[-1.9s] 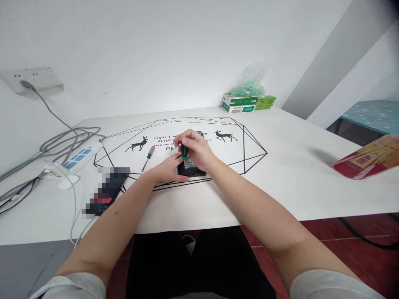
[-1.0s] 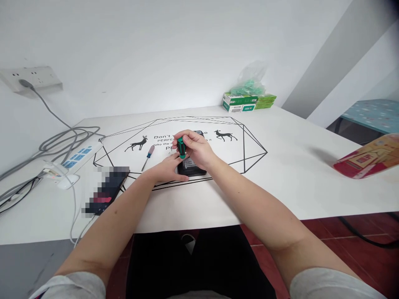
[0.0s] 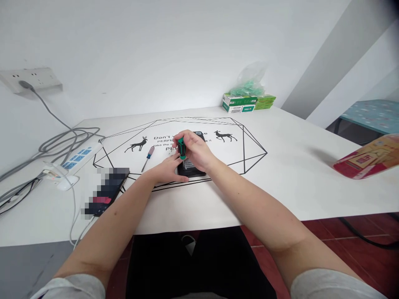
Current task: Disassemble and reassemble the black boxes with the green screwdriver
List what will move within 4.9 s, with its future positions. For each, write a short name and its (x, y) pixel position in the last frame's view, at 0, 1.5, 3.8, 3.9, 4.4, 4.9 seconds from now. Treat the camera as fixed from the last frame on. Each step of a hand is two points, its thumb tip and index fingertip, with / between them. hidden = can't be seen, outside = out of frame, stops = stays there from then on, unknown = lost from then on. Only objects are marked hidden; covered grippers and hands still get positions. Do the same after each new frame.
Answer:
green-handled screwdriver: (183, 154) (183, 153) (224, 155) (224, 154) (222, 151) (222, 151)
small red and blue screwdriver: (149, 156) (149, 156) (158, 153) (159, 152) (162, 148) (169, 146)
left hand: (190, 181)/(191, 157) (190, 181)/(192, 156) (156, 141)/(157, 146) (156, 140)/(157, 144) (155, 139)/(154, 140) (170, 141)/(163, 131)
right hand: (180, 138)/(177, 140) (180, 139)/(178, 137) (205, 139)/(213, 138) (204, 142)/(212, 140) (195, 181)/(185, 156) (194, 180)/(185, 156)

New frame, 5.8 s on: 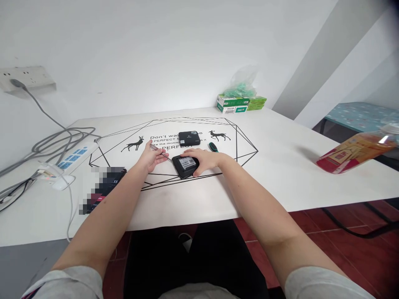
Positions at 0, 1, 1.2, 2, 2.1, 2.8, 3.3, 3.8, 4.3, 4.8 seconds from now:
small red and blue screwdriver: (159, 150) (154, 163) (154, 161) (154, 155) stops
black box cover with label and metal plate: (186, 164) (186, 162) (182, 162) (189, 149) (193, 148) (188, 172) (189, 179) stops
black box shell: (186, 174) (183, 172) (181, 171) (189, 167) (189, 165) (183, 158) (184, 159) (183, 162) (186, 162) (183, 159)
green circuit board: hidden hidden hidden (193, 163) (192, 160) (183, 154) (182, 155) (177, 156) (187, 157) (184, 148)
left hand: (163, 150)/(152, 141) (156, 154)/(147, 142) (165, 158)/(160, 143) (184, 174)/(182, 148) (183, 172)/(183, 151) (178, 167)/(175, 153) (177, 166)/(176, 150) (177, 164)/(178, 152) (179, 164)/(177, 151) (170, 150)/(174, 150)
right hand: (194, 178)/(179, 155) (185, 177)/(177, 155) (179, 176)/(171, 159) (182, 158)/(178, 140) (187, 146)/(180, 138) (201, 180)/(198, 166) (198, 180)/(191, 166) (176, 158)/(175, 158) (177, 155)/(175, 156) (189, 144)/(194, 150)

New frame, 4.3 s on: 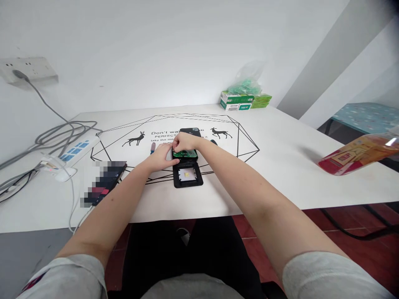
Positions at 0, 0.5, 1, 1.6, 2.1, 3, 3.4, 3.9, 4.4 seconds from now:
green-handled screwdriver: (214, 144) hidden hidden hidden (218, 148) (179, 143) stops
black box shell: (185, 159) (183, 155) (182, 154) (178, 151) (180, 152) (173, 146) stops
green circuit board: (185, 153) (183, 144) (212, 142) (202, 149) (206, 150) stops
left hand: (178, 160)/(177, 148) (170, 146)/(174, 146) (176, 160)/(172, 155) (173, 157)/(168, 154) (175, 156)/(171, 149) (186, 182)/(187, 161) (183, 182)/(186, 153) (184, 182)/(188, 154) unknown
right hand: (177, 151)/(174, 152) (189, 140)/(194, 146) (212, 139)/(213, 133) (203, 146)/(206, 142) (213, 144)/(218, 141) (176, 144)/(176, 129) stops

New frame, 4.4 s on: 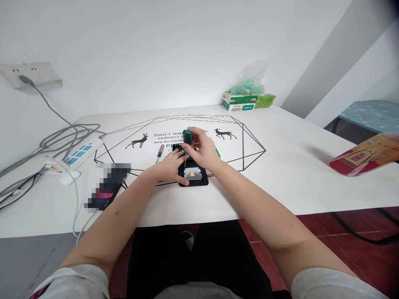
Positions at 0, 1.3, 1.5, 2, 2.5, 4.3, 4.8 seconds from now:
right hand: (182, 146)/(183, 130) (188, 139)/(184, 137) (181, 147)/(187, 137) (191, 138)/(180, 136) (184, 143)/(183, 135) (181, 147)/(186, 135) (192, 141)/(182, 133)

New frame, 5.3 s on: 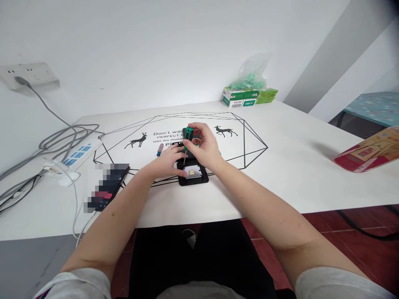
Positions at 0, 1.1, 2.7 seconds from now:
green-handled screwdriver: (188, 143) (189, 143) (183, 153)
left hand: (189, 175)/(189, 160) (167, 148)/(169, 151) (184, 181)/(188, 171)
right hand: (184, 141)/(187, 127) (184, 141)/(188, 127) (180, 152)/(178, 141)

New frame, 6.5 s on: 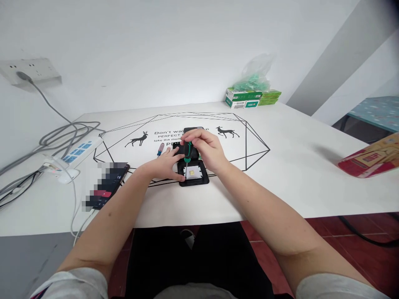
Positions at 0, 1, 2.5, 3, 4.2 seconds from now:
green-handled screwdriver: (188, 157) (186, 155) (189, 152) (198, 145) (201, 145)
right hand: (189, 141)/(186, 143) (190, 140)/(184, 141) (183, 139)/(188, 133) (195, 127)/(201, 124) (192, 131)/(198, 127)

